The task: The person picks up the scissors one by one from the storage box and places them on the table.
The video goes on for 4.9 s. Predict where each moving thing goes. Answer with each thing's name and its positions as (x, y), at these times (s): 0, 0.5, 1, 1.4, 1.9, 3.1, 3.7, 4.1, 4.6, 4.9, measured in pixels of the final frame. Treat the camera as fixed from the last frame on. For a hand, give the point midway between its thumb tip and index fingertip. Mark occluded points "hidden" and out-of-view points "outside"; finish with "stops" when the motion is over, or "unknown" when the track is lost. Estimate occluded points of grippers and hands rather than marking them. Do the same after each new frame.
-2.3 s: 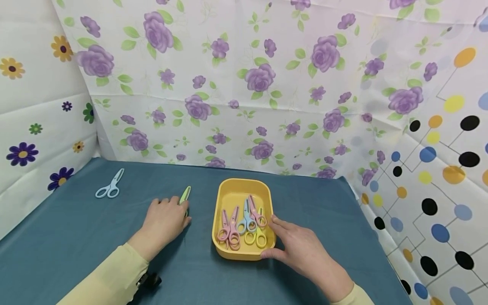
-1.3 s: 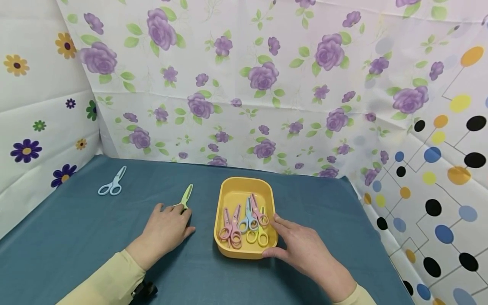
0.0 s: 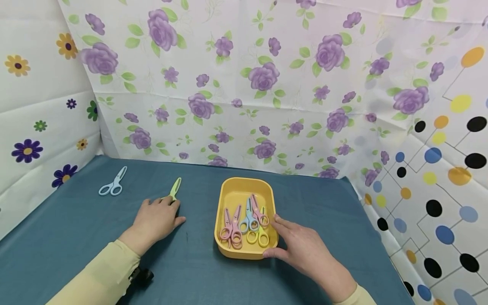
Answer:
light green scissors: (173, 192) (164, 188) (153, 185) (144, 184) (141, 182) hidden (137, 180) stops
left hand: (181, 210) (173, 204) (164, 198) (156, 195) (152, 193) unknown

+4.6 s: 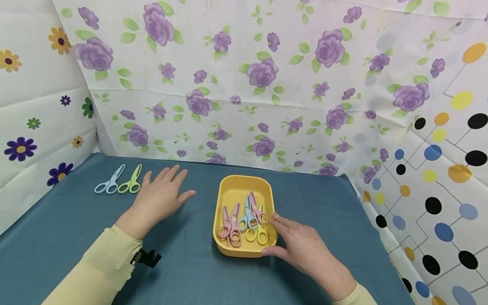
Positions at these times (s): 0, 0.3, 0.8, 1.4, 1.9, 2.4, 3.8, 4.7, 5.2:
left hand: (189, 182) (201, 184) (221, 193) (241, 211) (244, 221) (241, 229) (235, 239) (235, 233) (234, 234)

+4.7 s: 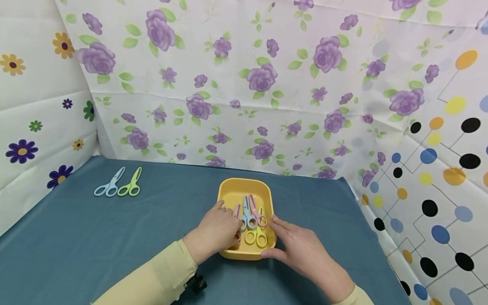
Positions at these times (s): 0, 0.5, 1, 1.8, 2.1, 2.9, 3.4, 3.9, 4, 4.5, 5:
pink scissors: (236, 215) (236, 215) (237, 215) (237, 214) (238, 213) (237, 206) (232, 202) (222, 201) (220, 201) (206, 200) (198, 200)
left hand: (235, 236) (234, 236) (233, 236) (234, 232) (234, 232) (234, 217) (230, 215) (220, 214) (219, 214) (207, 214) (200, 212)

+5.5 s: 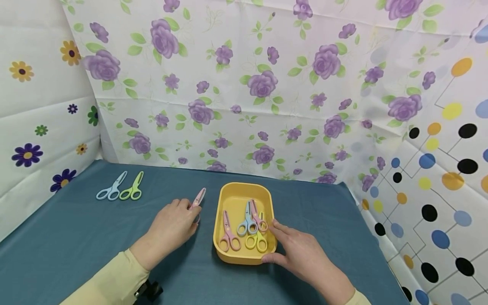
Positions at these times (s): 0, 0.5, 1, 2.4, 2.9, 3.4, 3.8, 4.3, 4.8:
pink scissors: (196, 202) (193, 204) (191, 205) (189, 210) stops
left hand: (197, 215) (194, 217) (192, 217) (191, 224) (195, 227) (197, 231) stops

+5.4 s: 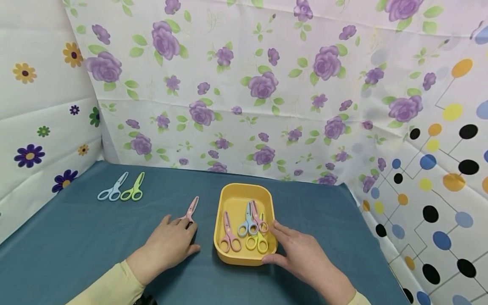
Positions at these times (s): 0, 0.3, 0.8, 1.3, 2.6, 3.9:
pink scissors: (189, 213) (189, 214) (189, 214) (185, 206) (166, 191) (158, 187)
left hand: (196, 236) (196, 236) (195, 234) (191, 227) (176, 205) (168, 202)

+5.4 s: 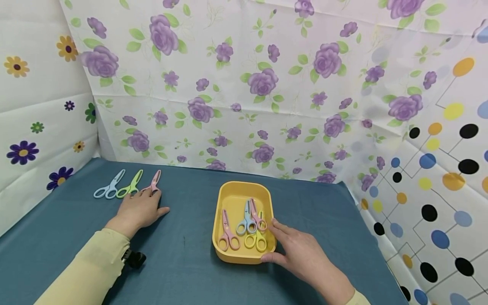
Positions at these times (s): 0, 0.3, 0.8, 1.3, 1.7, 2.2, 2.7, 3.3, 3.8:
left hand: (164, 199) (164, 199) (175, 195) (193, 193) (210, 198) (231, 208) (243, 221) (239, 237) (236, 241)

